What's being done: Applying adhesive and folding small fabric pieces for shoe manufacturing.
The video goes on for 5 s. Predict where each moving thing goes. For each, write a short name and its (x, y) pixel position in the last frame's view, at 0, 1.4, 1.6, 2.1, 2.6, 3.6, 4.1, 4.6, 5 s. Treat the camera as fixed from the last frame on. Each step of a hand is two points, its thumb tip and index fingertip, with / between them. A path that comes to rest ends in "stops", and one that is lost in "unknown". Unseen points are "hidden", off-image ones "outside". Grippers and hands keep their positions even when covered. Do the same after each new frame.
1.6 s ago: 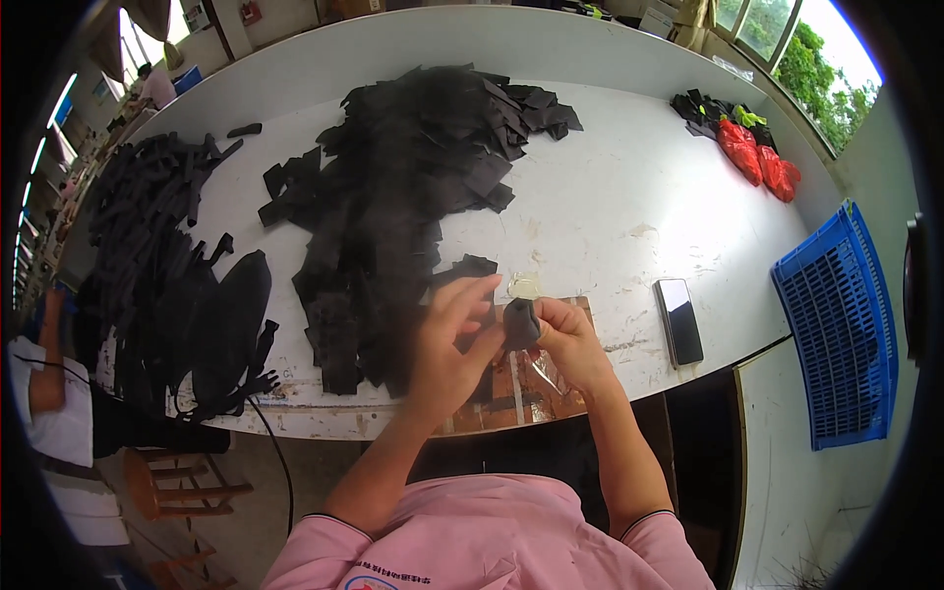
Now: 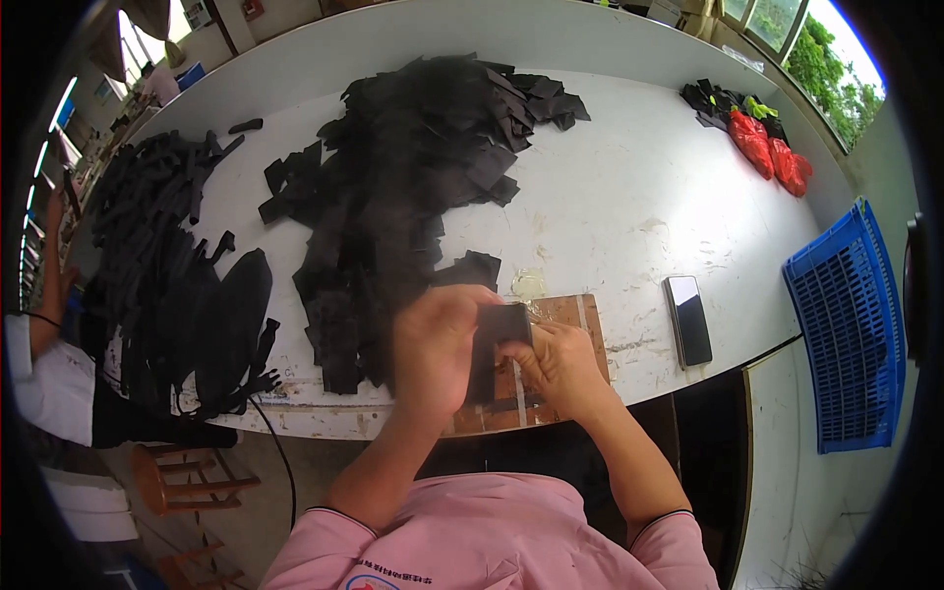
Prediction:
small black fabric piece: hidden (488, 389) (486, 392) (487, 395) (485, 398) (510, 383) (513, 331) (496, 301) (524, 323)
left hand: (460, 303)/(481, 301) (482, 396)/(478, 397) (481, 399)/(478, 399) (481, 400)/(479, 400) (478, 408)/(471, 386) (492, 379)/(496, 370) (482, 299)/(520, 276) (464, 289)/(486, 274) (511, 327)/(512, 299)
right hand: (498, 355)/(527, 355) (483, 411)/(495, 387) (486, 409)/(493, 393) (492, 406)/(490, 402) (496, 394)/(496, 393) (521, 389)/(529, 392) (555, 280)/(555, 315) (526, 288)/(527, 314) (531, 306)/(526, 324)

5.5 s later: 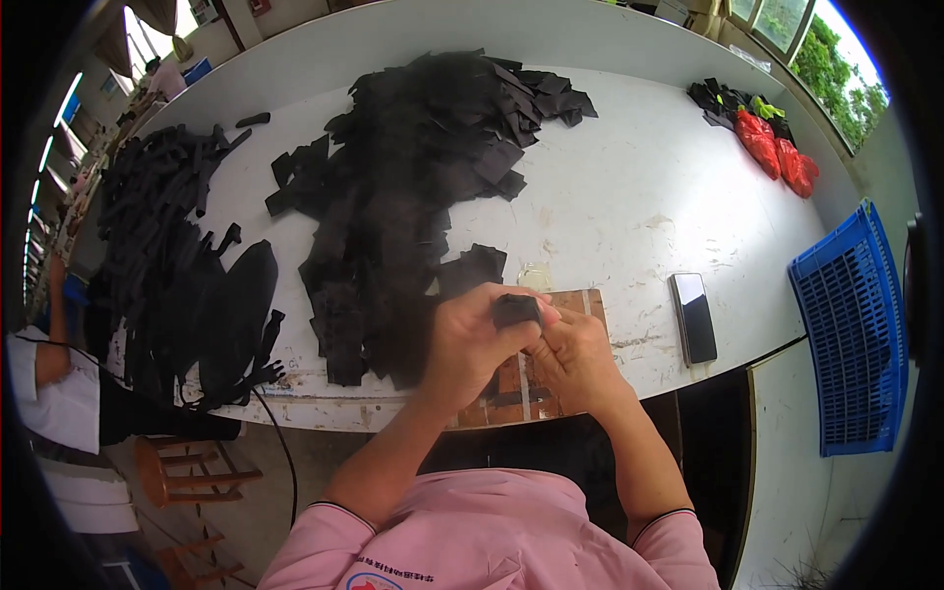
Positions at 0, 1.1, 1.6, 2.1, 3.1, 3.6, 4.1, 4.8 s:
small black fabric piece: (516, 311) (513, 320) (514, 304) (640, 426) hidden hidden hidden hidden
small black fabric piece: hidden hidden hidden hidden (482, 376) (491, 386) (487, 391) (482, 431)
left hand: (535, 322)/(536, 303) (501, 299)/(513, 283) (501, 286)/(513, 265) (493, 326)/(490, 324) (468, 375)/(470, 374) (484, 395)/(482, 397) (476, 386)/(466, 369) (478, 442)/(497, 386)
right hand: (514, 339)/(525, 333) (503, 349)/(533, 352) (514, 339)/(548, 349) (627, 438)/(613, 459) (464, 408)/(490, 374) (479, 404)/(496, 384) (501, 383)/(500, 381) (499, 388)/(496, 401)

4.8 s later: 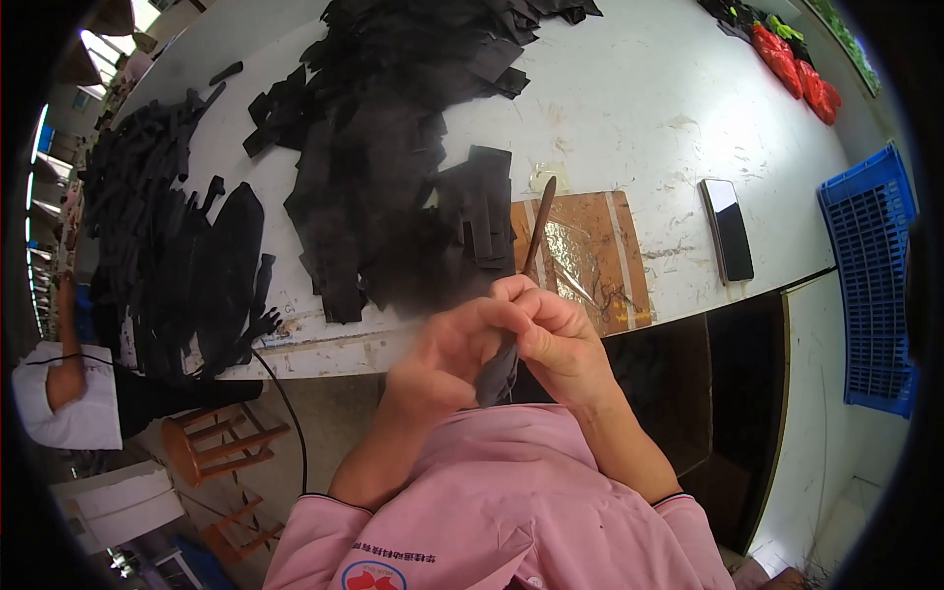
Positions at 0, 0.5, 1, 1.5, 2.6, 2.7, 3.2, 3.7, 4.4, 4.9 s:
small black fabric piece: (499, 363) (520, 297) (540, 214) (532, 200) (562, 216) (565, 221) (526, 215) (706, 79) hidden hidden
left hand: (494, 377)/(514, 305) (499, 279)/(490, 259) (508, 215)/(527, 204) (516, 213)/(524, 195) (589, 210)/(579, 201) (570, 204)/(563, 184) (499, 167)/(519, 160) (492, 250)/(490, 218) (492, 308)/(495, 305) (500, 311)/(501, 306)
right hand: (515, 308)/(513, 324) (532, 286)/(560, 280) (551, 205)/(552, 234) (533, 251)/(562, 219) (537, 250)/(540, 253) (539, 250)/(547, 242) (525, 256)/(552, 261) (695, 108)/(638, 192) (608, 358)/(598, 362) (544, 340)/(541, 348)

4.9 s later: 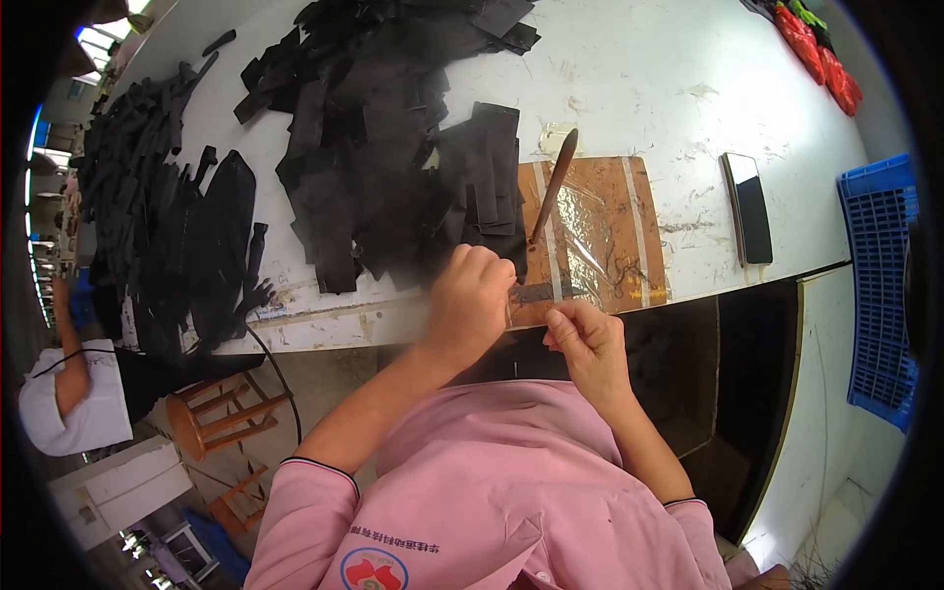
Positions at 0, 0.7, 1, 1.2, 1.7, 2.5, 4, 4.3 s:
small black fabric piece: hidden (512, 287) (502, 296) (500, 297) (502, 294) (526, 284) (528, 314) (540, 291)
left hand: (505, 281)/(506, 277) (484, 297)/(494, 285) (498, 298)/(501, 297) (488, 294)/(493, 290) (484, 293)/(492, 288) (495, 306)/(488, 297) (535, 378)/(536, 319) (522, 299)/(510, 282)
right hand: (552, 315)/(548, 323) (529, 311)/(528, 289) (515, 319)/(518, 294) (497, 334)/(513, 292) (497, 330)/(511, 297) (518, 312)/(527, 297) (559, 286)/(557, 301) (560, 285)/(567, 296)

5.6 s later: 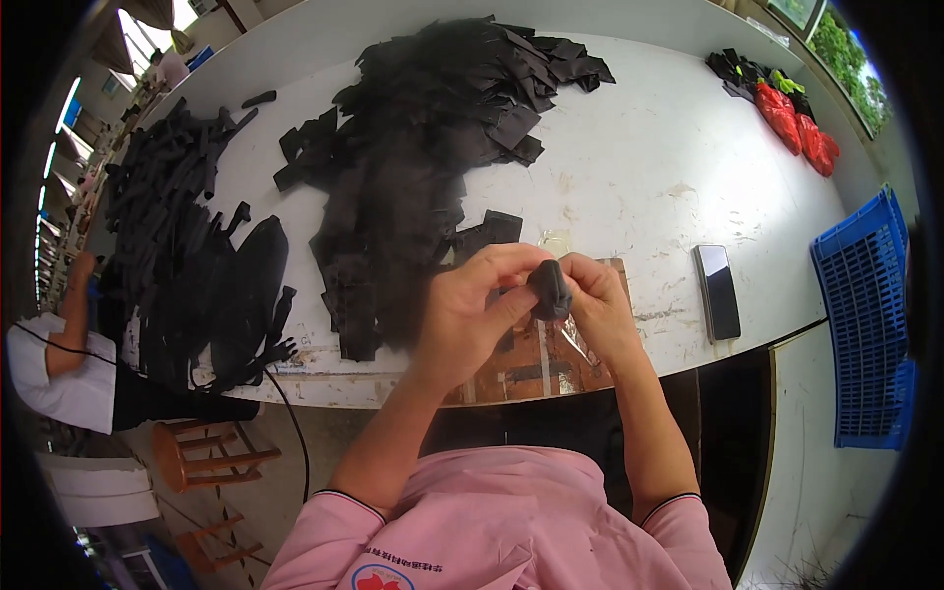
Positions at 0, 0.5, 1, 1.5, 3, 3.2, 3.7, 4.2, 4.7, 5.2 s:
small black fabric piece: (549, 291) (535, 273) (565, 292) (551, 289) hidden hidden hidden hidden hidden hidden
small black fabric piece: hidden hidden hidden hidden (474, 278) (493, 304) (478, 324) (480, 328) (480, 329) (485, 337)
left hand: (527, 282)/(520, 250) (568, 300)/(559, 282) (563, 288)/(560, 259) (540, 273)/(544, 257) (457, 304)/(455, 301) (476, 342)/(472, 341) (471, 352)/(457, 326) (465, 346)/(449, 319) (472, 354)/(473, 348) (478, 378)/(468, 344)
right hand: (551, 272)/(547, 293) (531, 316)/(548, 305) (535, 317)/(538, 310) (538, 315)/(557, 314) (572, 399)/(572, 401) (500, 354)/(509, 339) (476, 348)/(487, 331) (494, 343)/(497, 337) (485, 363)/(490, 345) (495, 363)/(501, 359)

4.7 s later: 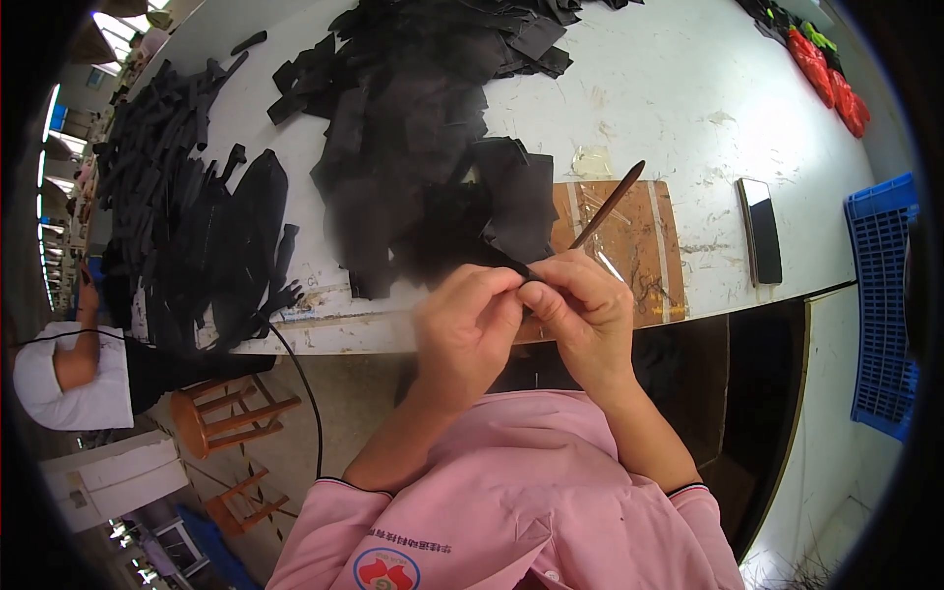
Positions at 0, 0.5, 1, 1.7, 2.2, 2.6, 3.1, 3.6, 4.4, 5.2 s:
small black fabric piece: (519, 257) (526, 266) (523, 286) (556, 287) (608, 206) (596, 209) (590, 213) (606, 211) (643, 210) (574, 203)
left hand: (509, 286)/(511, 280) (519, 316)/(507, 275) (497, 302)/(478, 257) (529, 294)/(536, 277) (568, 147)/(622, 100) (562, 195)/(587, 170) (555, 213)/(566, 195) (595, 207)/(596, 176) (664, 234)/(645, 210) (539, 167)/(562, 158)
right hand: (525, 297)/(532, 275) (535, 297)/(543, 293) (532, 276)/(529, 299) (574, 283)/(579, 298) (659, 141)/(646, 195) (611, 184)/(606, 225) (596, 202)/(599, 238) (579, 256)/(607, 200) (609, 233)/(621, 238) (569, 244)/(610, 251)

